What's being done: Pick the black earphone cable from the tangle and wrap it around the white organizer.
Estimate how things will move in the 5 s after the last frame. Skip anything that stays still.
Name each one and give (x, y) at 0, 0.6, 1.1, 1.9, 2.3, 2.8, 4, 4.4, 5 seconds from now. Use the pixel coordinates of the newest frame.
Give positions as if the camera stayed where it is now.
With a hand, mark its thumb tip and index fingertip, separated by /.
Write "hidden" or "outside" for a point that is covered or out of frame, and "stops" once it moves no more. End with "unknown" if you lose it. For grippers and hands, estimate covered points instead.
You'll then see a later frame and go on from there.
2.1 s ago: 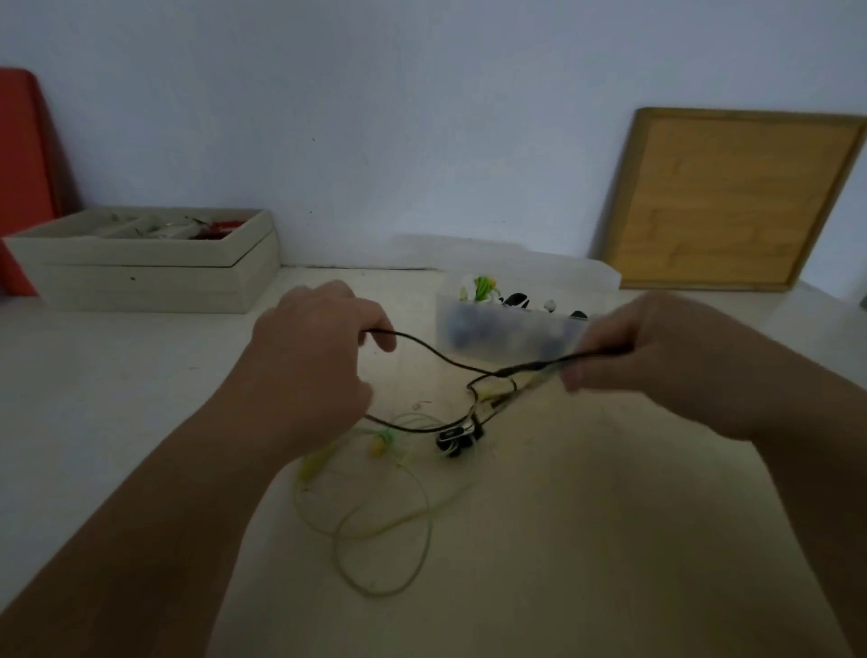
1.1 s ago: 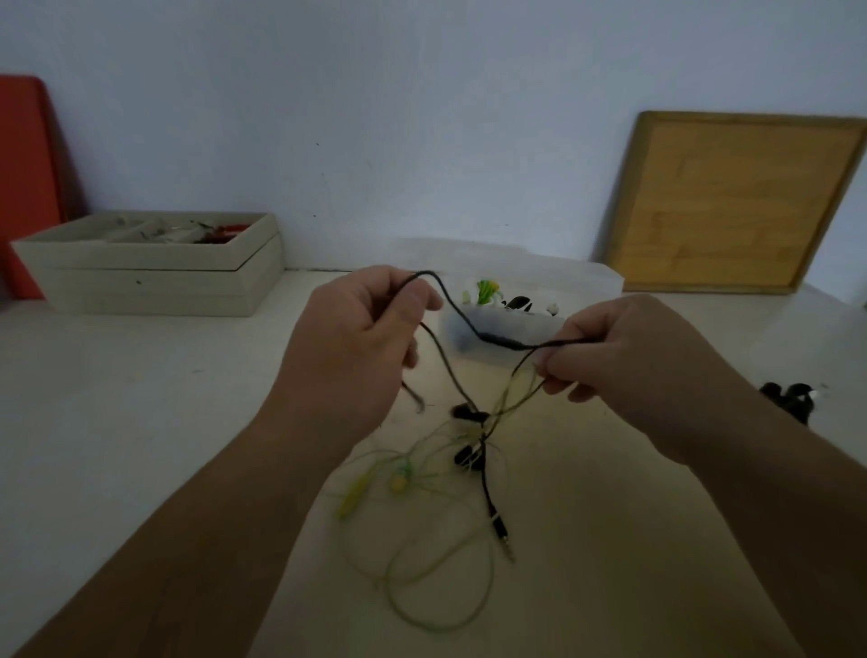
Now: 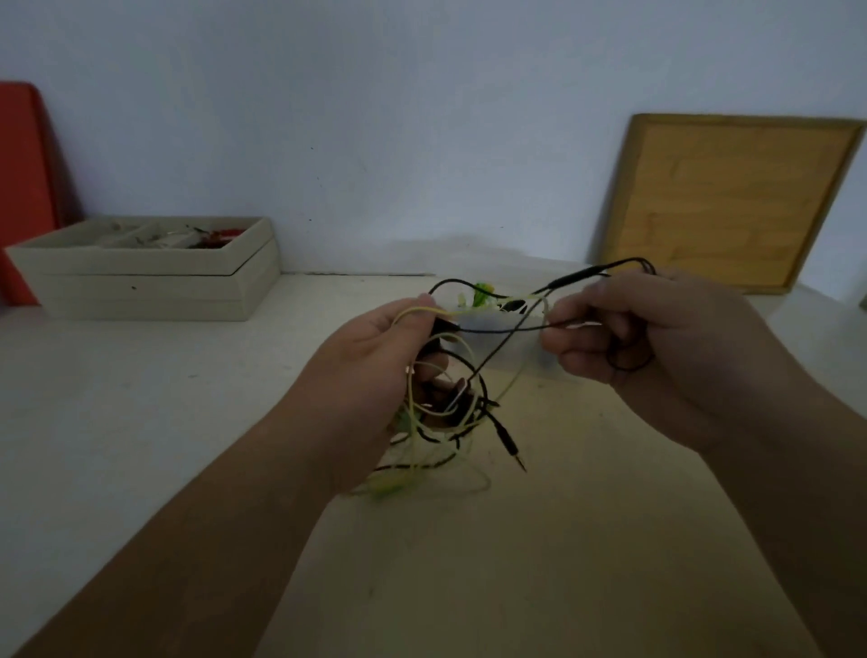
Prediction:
black earphones with cable: (508, 330) (508, 332) (511, 310) (525, 377) (472, 365) (551, 300) (538, 380) (573, 419) (647, 492)
yellow-green earphones: (431, 414) (393, 448) (395, 402) (449, 444) stops
left hand: (427, 301)/(460, 327) (434, 367)/(436, 377) (342, 356)/(358, 343) (357, 324)/(349, 321) (443, 352)/(434, 371) (466, 342)/(467, 363) (392, 269)/(367, 264) (447, 208)/(435, 239) (770, 439)/(694, 473)
right hand: (575, 291)/(622, 320) (630, 256)/(684, 296) (638, 272)/(696, 289) (592, 400)/(610, 361) (509, 371)/(480, 327) (552, 278)/(535, 318) (608, 369)/(605, 343) (633, 379)/(632, 383) (662, 406)/(633, 404)

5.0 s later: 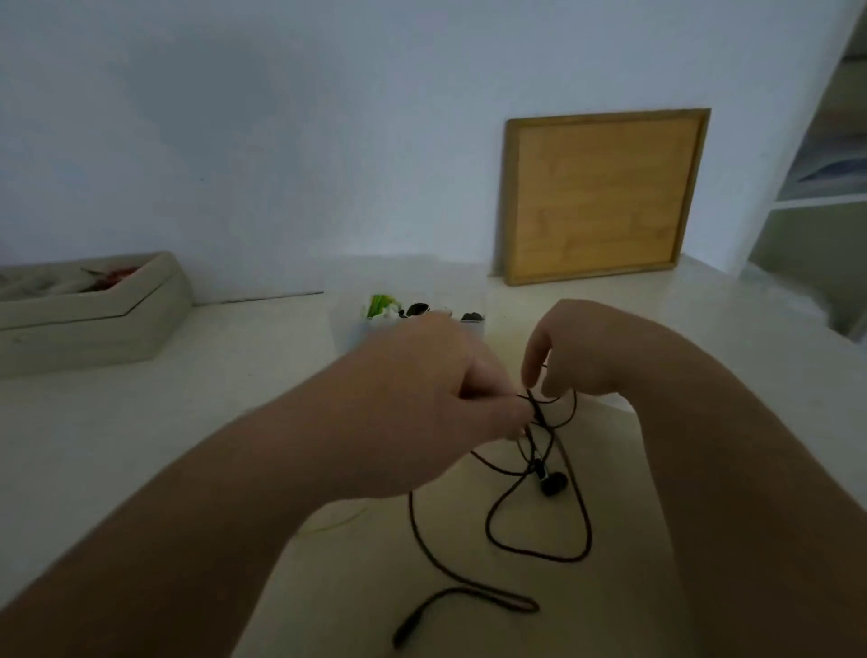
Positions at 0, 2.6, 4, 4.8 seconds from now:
black earphones with cable: (528, 468) (614, 369) (426, 444) (428, 437)
white cable organizer: (612, 402) (575, 353) (351, 333) (365, 337)
left hand: (555, 406)/(516, 445) (591, 366)/(581, 339) (341, 336)/(332, 310) (363, 335)/(365, 314)
right hand: (542, 387)/(517, 388) (685, 183)/(638, 165) (373, 394)/(348, 387) (386, 345)/(366, 343)

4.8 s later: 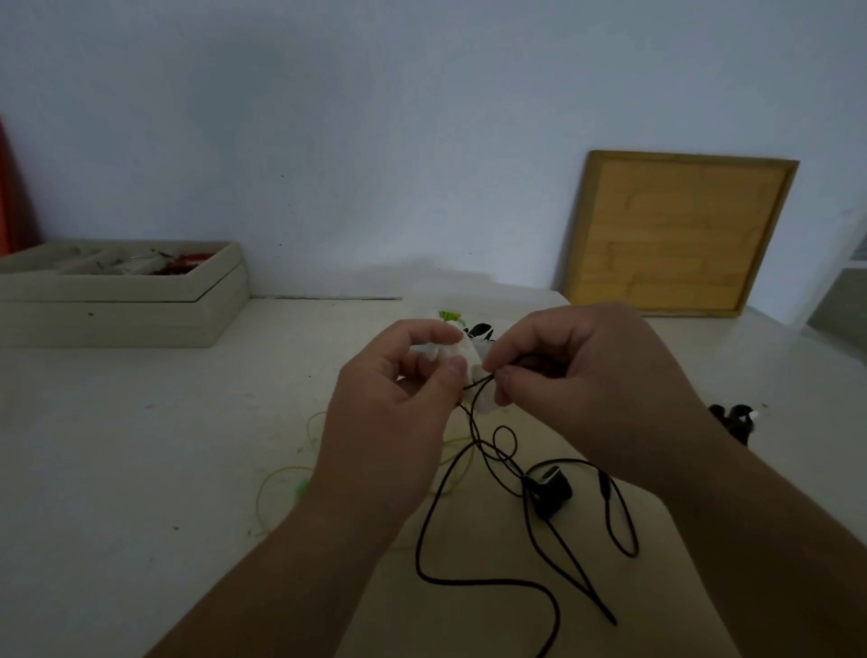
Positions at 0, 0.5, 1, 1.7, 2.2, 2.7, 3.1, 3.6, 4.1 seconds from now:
black earphones with cable: (515, 472) (528, 481) (532, 471) (462, 447) (442, 448) (458, 438) (464, 449) (494, 418) (492, 412)
white cable organizer: (461, 360) (476, 366) (488, 377) (478, 350) (444, 337) (415, 327) (457, 369) (454, 426) (445, 418)
left hand: (465, 359)/(473, 338) (496, 399)/(494, 346) (488, 396)/(505, 363) (459, 353)/(475, 324) (436, 336)/(435, 314) (400, 318)/(400, 301) (435, 369)/(454, 342) (433, 416)/(468, 400) (424, 402)/(463, 393)
right hand: (492, 373)/(479, 370) (498, 355)/(494, 362) (578, 276)/(567, 276) (571, 321)/(547, 300) (421, 488)/(422, 417) (465, 470)/(464, 460) (598, 283)/(591, 313) (718, 256)/(704, 237) (727, 262)/(714, 254)

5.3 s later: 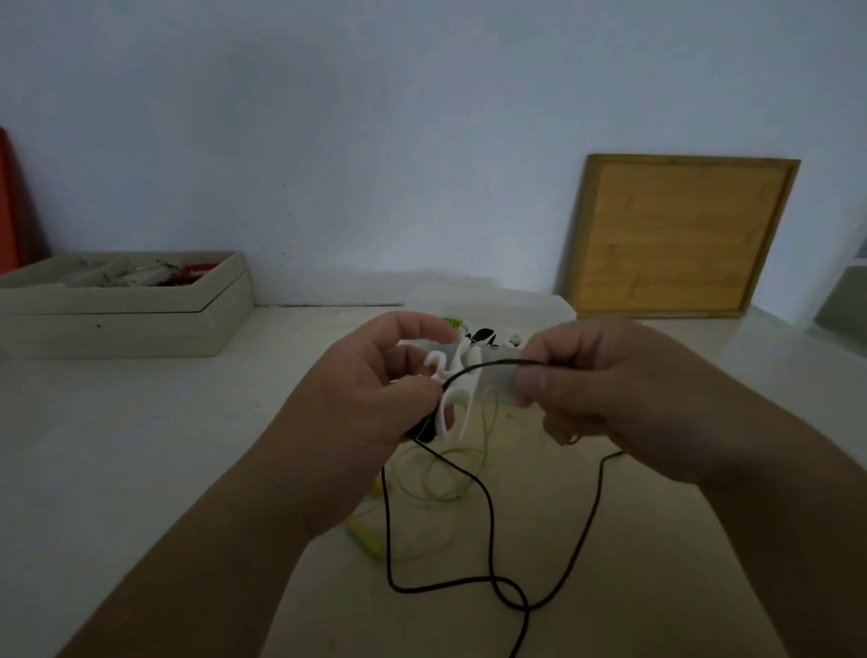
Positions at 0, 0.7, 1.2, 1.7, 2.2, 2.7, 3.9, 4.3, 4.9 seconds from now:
black earphones with cable: (467, 434) (499, 420) (465, 393) (466, 377) (524, 403) (447, 376) (443, 371) stops
white cable organizer: (458, 387) (503, 402) (460, 348) (457, 353) (521, 391) (432, 338) (422, 331) (418, 330) (429, 338)
left hand: (442, 393)/(468, 357) (479, 399)/(505, 389) (444, 353)/(457, 328) (446, 363)/(455, 338) (500, 400)/(518, 383) (419, 343)/(425, 319) (408, 331)/(409, 309) (403, 331)/(405, 309) (414, 340)/(417, 319)
right hand: (508, 377)/(518, 406) (543, 331)/(529, 352) (464, 397)/(453, 442) (481, 388)/(469, 433) (547, 319)/(544, 348) (463, 396)/(458, 451) (454, 388)/(446, 447) (442, 427)/(434, 462) (444, 419)/(450, 487)

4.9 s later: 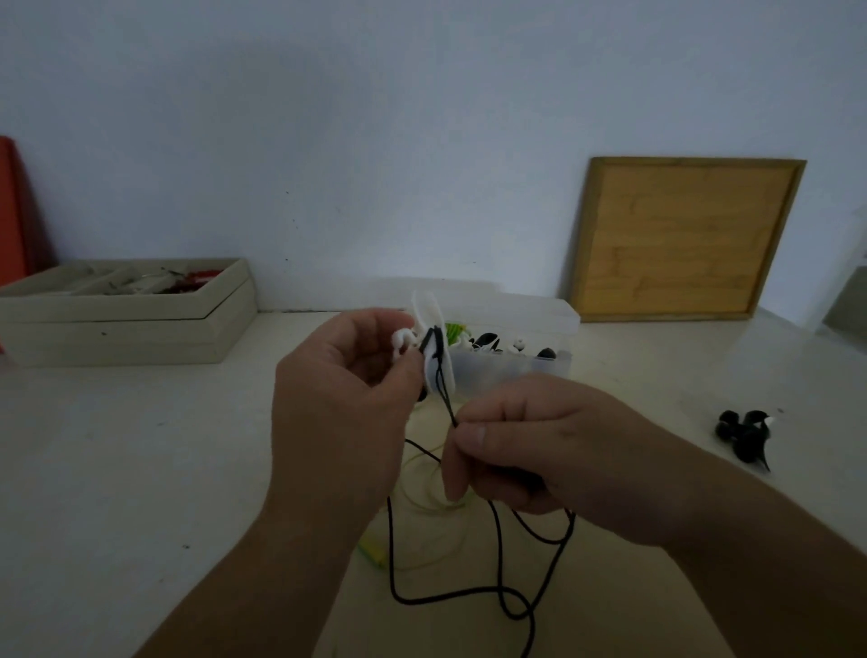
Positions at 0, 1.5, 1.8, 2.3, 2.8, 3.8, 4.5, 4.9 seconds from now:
black earphones with cable: (442, 377) (452, 379) (488, 396) (518, 399) (513, 390) (464, 383) (518, 402) (509, 420)
white cable organizer: (431, 345) (438, 348) (476, 382) (507, 399) (505, 393) (456, 372) (507, 403) (497, 413)
left hand: (416, 347)/(419, 326) (427, 354)/(433, 334) (455, 390)/(474, 373) (482, 408)/(505, 387) (478, 398)/(499, 380) (437, 374)/(457, 365) (488, 408)/(504, 395) (487, 409)/(502, 411)
right hand: (447, 427)/(453, 496) (460, 414)/(460, 461) (512, 372)/(513, 394) (528, 340)/(507, 356) (500, 346)/(497, 394) (517, 380)/(505, 410) (535, 311)/(529, 358) (511, 342)/(498, 377)

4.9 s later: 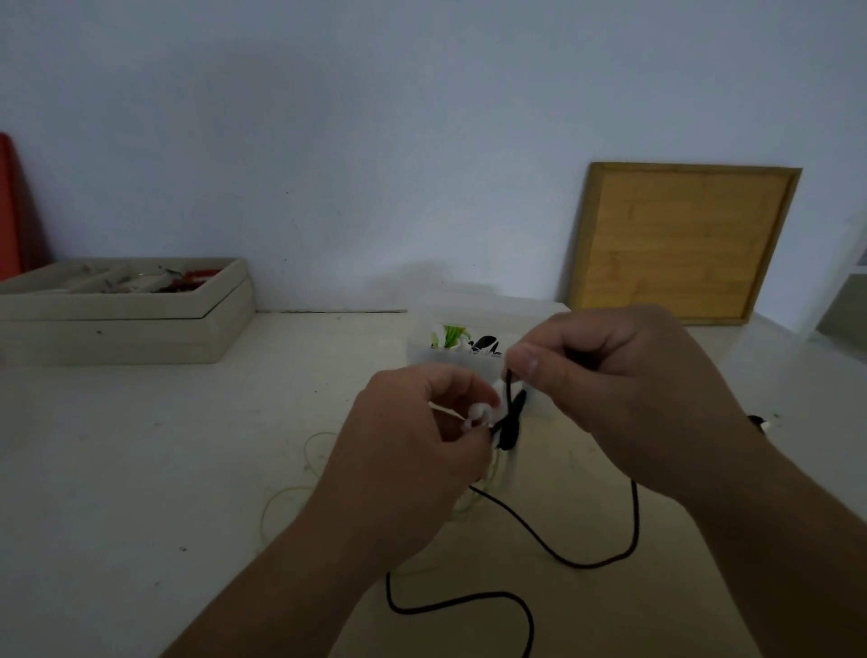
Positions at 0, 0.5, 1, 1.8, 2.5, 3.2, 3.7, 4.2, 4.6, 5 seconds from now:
black earphones with cable: (511, 423) (513, 383) (449, 359) (527, 422) (418, 338) (430, 338) (443, 345) (485, 393) (509, 426) (532, 403)
white cable organizer: (499, 417) (505, 384) (440, 356) (516, 407) (418, 337) (429, 345) (439, 351) (470, 380) (500, 407) (519, 397)
left hand: (488, 412)/(504, 414) (488, 391)/(500, 376) (433, 351)/(436, 345) (490, 415)/(514, 403) (402, 331)/(405, 315) (413, 339)/(422, 328) (429, 340)/(430, 328) (450, 397)/(474, 379) (475, 419)/(505, 407) (507, 410)/(519, 389)
right hand: (515, 345)/(501, 380) (511, 351)/(507, 402) (471, 431)/(456, 457) (536, 342)/(538, 369) (480, 455)/(461, 473) (553, 409)/(510, 346) (459, 420)/(440, 449) (517, 380)/(510, 411) (531, 348)/(535, 381) (537, 323)/(536, 370)

